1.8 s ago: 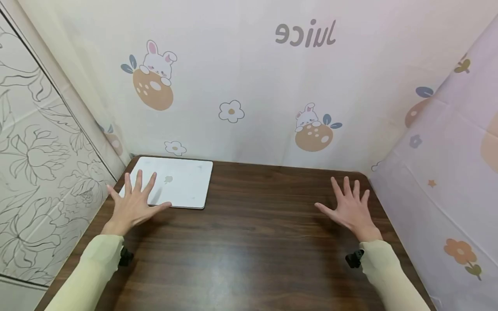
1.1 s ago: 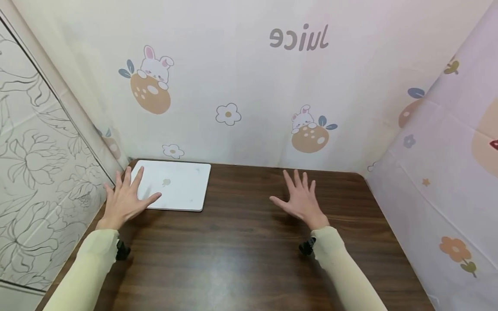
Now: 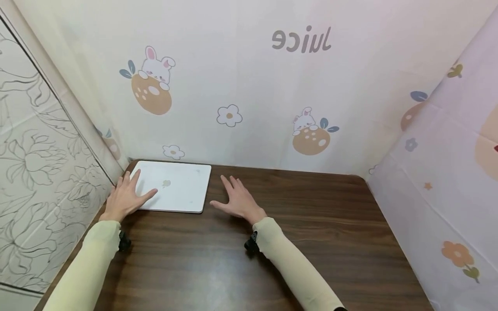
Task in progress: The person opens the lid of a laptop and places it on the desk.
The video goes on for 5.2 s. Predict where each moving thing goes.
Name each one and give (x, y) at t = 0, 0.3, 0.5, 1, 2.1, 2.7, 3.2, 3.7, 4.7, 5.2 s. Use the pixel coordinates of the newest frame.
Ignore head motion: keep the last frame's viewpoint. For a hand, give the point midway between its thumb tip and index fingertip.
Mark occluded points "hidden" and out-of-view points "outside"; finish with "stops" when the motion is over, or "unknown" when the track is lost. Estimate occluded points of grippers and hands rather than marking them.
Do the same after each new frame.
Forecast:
silver laptop: (167, 186) (167, 186) (167, 186) (167, 186) (168, 185) (173, 187) (177, 188) (176, 188) (180, 190) (185, 192)
left hand: (153, 179) (154, 182) (153, 183) (153, 184) (153, 187) (158, 189) (163, 191) (164, 187) (172, 191) (176, 194)
right hand: (224, 189) (212, 193) (208, 194) unknown

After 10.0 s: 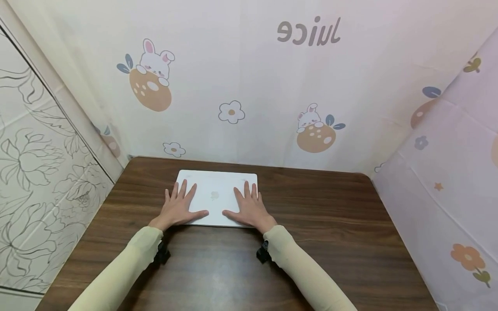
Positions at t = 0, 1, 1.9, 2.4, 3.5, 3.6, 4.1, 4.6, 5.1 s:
silver laptop: (215, 198) hidden (230, 201) hidden (245, 203) (246, 203) stops

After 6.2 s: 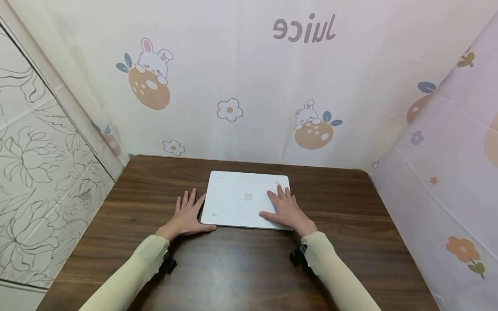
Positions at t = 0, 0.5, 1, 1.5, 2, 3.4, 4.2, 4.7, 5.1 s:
right hand: (271, 203) (274, 208) (256, 221) (252, 224) (254, 226) (254, 225) (254, 223) (255, 220) (255, 219)

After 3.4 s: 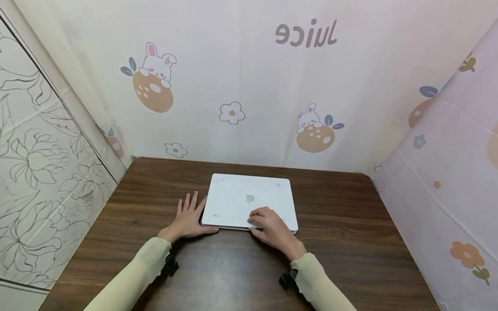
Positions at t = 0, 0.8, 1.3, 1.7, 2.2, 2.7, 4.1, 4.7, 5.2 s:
right hand: (256, 227) (256, 226) (256, 223) (257, 222) (257, 219) (258, 215) (259, 202) (260, 195) (260, 192)

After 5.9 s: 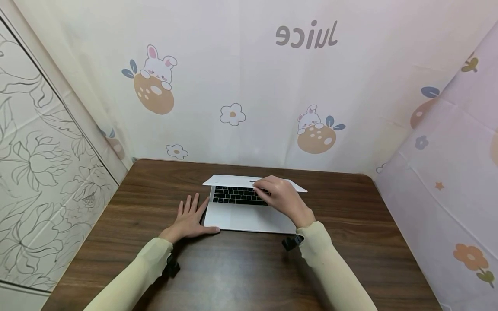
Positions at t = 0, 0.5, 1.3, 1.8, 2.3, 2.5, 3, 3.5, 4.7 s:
right hand: (261, 189) (261, 187) (262, 191) (262, 187) (263, 185) (262, 183) (262, 180) (263, 178) (263, 172)

